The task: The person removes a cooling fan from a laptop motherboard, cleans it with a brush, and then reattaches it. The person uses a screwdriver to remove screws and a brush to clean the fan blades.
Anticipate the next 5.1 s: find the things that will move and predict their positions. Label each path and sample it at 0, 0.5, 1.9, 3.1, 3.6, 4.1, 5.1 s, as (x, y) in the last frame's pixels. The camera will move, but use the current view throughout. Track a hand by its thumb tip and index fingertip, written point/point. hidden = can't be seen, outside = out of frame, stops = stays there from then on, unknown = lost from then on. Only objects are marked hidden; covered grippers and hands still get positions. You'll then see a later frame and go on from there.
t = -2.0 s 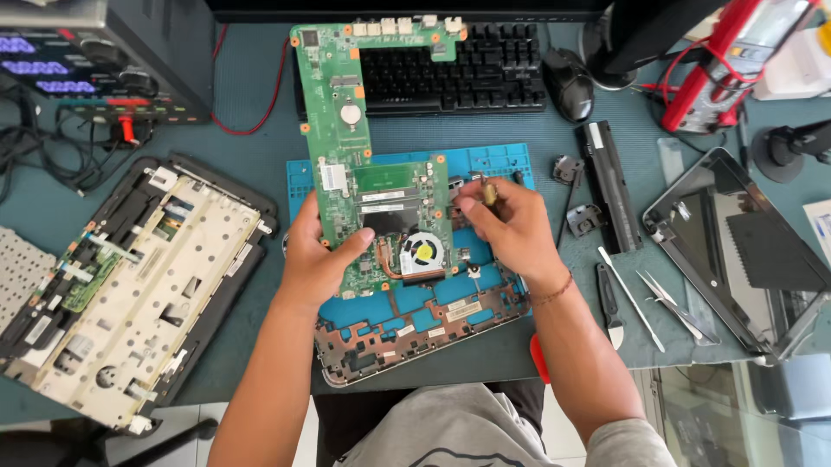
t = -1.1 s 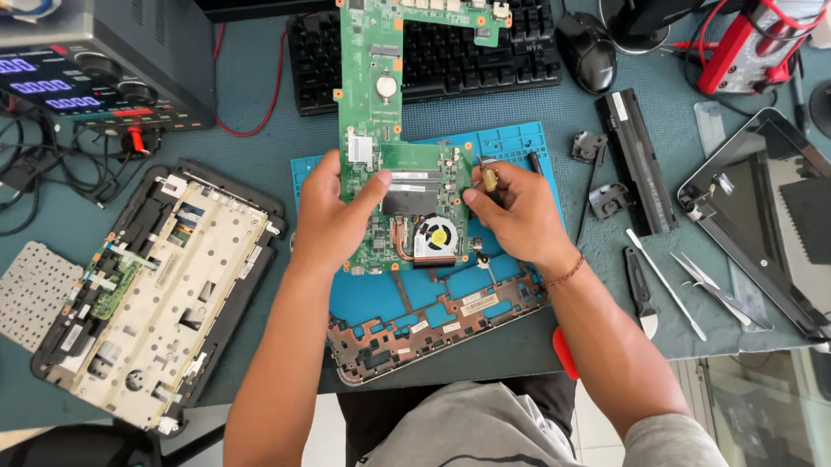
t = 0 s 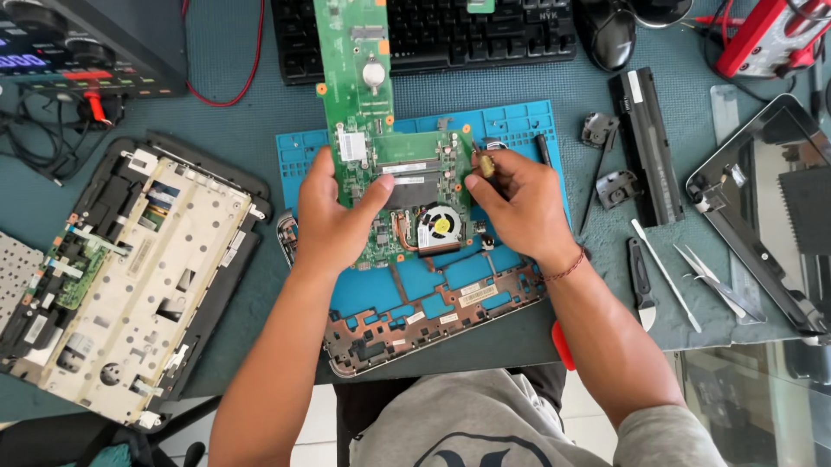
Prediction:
green laptop motherboard with cooling fan: (397, 153) (392, 169) (389, 190) stops
black and red screwdriver with brass collar: (490, 170) (483, 178) (480, 198) (458, 229) (465, 224) (451, 227) (455, 225)
left hand: (385, 189)/(332, 147) (390, 187)/(334, 128) (365, 190)/(325, 176) (417, 221)/(419, 227) (390, 215)/(392, 213) (395, 211)/(397, 212) (396, 218)/(389, 225)
right hand: (474, 176)/(471, 167) (471, 184)/(466, 180) (463, 198)/(467, 196) (432, 221)/(424, 215) (444, 221)/(441, 212) (435, 224)/(431, 217) (454, 227)/(434, 231)

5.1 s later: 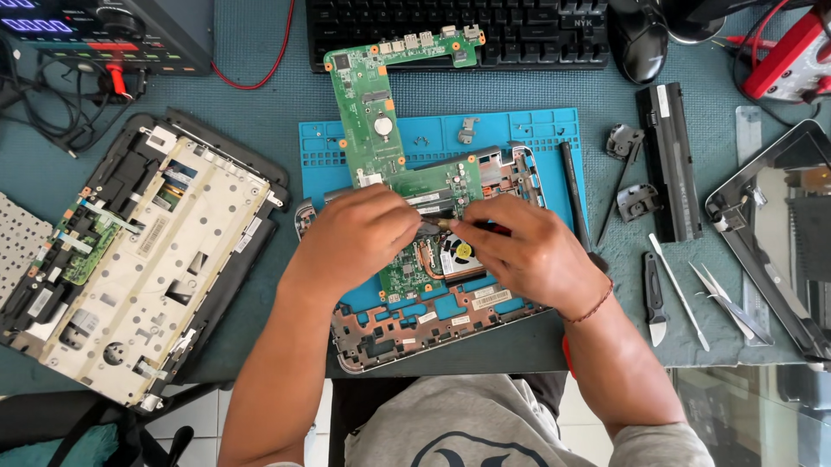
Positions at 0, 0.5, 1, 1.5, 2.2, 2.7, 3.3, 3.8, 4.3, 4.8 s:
black and red screwdriver with brass collar: (480, 227) (472, 232) (481, 233) (481, 231) (493, 210) (500, 199) (502, 202) (468, 240) (444, 245) (426, 263)
left hand: (419, 216)/(411, 222) (416, 225)/(415, 229) (419, 224)/(426, 224) (416, 221)/(426, 220) (414, 212)/(424, 212) (425, 221)/(431, 201) (423, 220)/(431, 214) (372, 191)/(322, 160) (382, 204)/(343, 167) (383, 205)/(346, 174)
right hand: (479, 229)/(458, 232) (472, 233)/(462, 201) (479, 231)/(470, 191) (489, 245)/(482, 192) (498, 213)/(514, 178) (513, 194)/(532, 172) (514, 200)/(535, 184) (463, 241)/(475, 209) (434, 242)/(431, 214) (399, 270)/(414, 245)

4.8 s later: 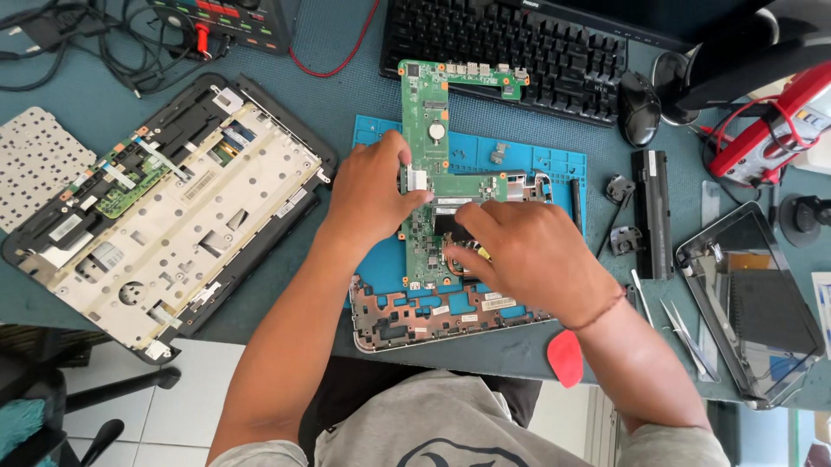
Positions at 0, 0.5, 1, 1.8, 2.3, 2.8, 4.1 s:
green laptop motherboard with cooling fan: (447, 188) (450, 187) (472, 183) stops
black and red screwdriver with brass collar: (475, 243) (471, 241) (491, 241) (487, 251) (496, 256) stops
left hand: (425, 197)/(404, 162) (435, 211)/(411, 170) (450, 236)/(446, 188) (449, 232)/(446, 190) (451, 232)/(446, 193) stops
right hand: (451, 245)/(466, 226) (454, 246)/(484, 234) (488, 251)/(500, 234) (492, 266)/(499, 257) (487, 265)/(527, 264) (496, 269)/(499, 256) (489, 257)/(529, 263)

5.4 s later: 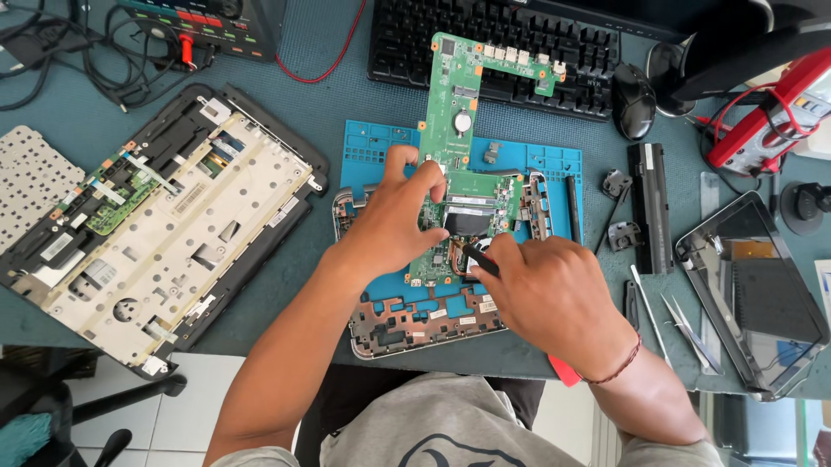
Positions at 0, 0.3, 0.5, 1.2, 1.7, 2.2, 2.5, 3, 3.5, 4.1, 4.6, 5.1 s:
green laptop motherboard with cooling fan: (462, 187) (462, 187) (461, 185) (463, 187) (463, 188) (480, 183) (483, 183) (483, 183) (483, 183) (483, 183) (483, 183) (467, 188)
black and red screwdriver with brass collar: (484, 261) (484, 260) (483, 260) (527, 224) (537, 197) (520, 205) (509, 210) (506, 210) (512, 209) (543, 212) (536, 218) (543, 235)
left hand: (444, 235)/(436, 202) (443, 234)/(434, 202) (443, 234)/(434, 201) (438, 216)/(421, 198) (437, 217)/(419, 194) (472, 212)/(441, 179) (473, 214)/(485, 209) (479, 209)/(483, 215) (477, 200)/(487, 201) (471, 198)/(476, 190) (468, 197)/(471, 189) (450, 192)/(414, 148)
right hand: (482, 267)/(502, 262) (480, 264)/(503, 263) (476, 264)/(499, 263) (527, 220)/(540, 213) (548, 195)/(552, 192) (528, 204)/(532, 198) (518, 210)/(518, 205) (512, 212)/(514, 206) (522, 210)/(523, 206) (559, 213)/(564, 214) (552, 219)/(553, 221) (541, 229)/(549, 225)

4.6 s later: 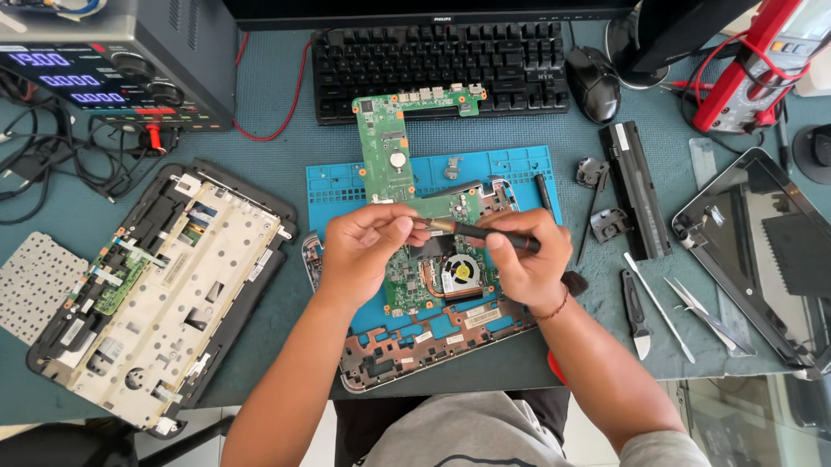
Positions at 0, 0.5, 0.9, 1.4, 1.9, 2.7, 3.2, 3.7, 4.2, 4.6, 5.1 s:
black and red screwdriver with brass collar: (478, 232) (493, 245) (489, 270) (490, 281) (486, 282) (450, 311) (463, 316) (466, 311) (462, 313) (467, 312) (457, 320)
left hand: (409, 223)/(414, 214) (399, 219)/(357, 184) (398, 218)/(372, 202) (401, 218)/(378, 226) (400, 219)/(376, 232) stops
right hand: (493, 230)/(497, 231) (490, 240)/(497, 235) (476, 265)/(478, 267) (473, 276)/(475, 280) (472, 278)/(474, 278) (456, 326)/(469, 331) (462, 329)/(469, 310) (457, 320)/(492, 316) (444, 325)/(490, 320) (450, 324)/(497, 316) (453, 332)/(451, 304)

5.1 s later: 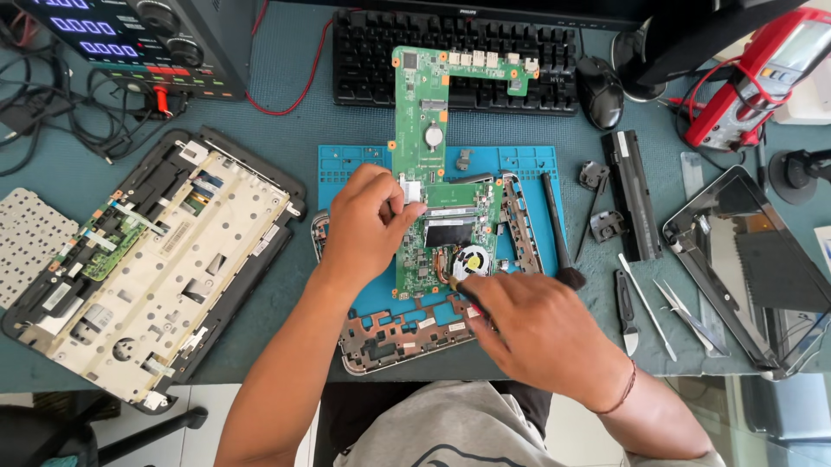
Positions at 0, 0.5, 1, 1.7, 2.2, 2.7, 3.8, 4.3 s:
black and red screwdriver with brass collar: (471, 304) (470, 304) (475, 298) (480, 300) (478, 301) (474, 303) (567, 220) (559, 207)
right hand: (468, 315)/(467, 287) (471, 311)/(476, 304) (466, 307)/(496, 313) (466, 304)/(503, 308) (466, 310)/(497, 311) (466, 313)/(498, 319) (577, 200)/(577, 207) (539, 199)/(534, 192)

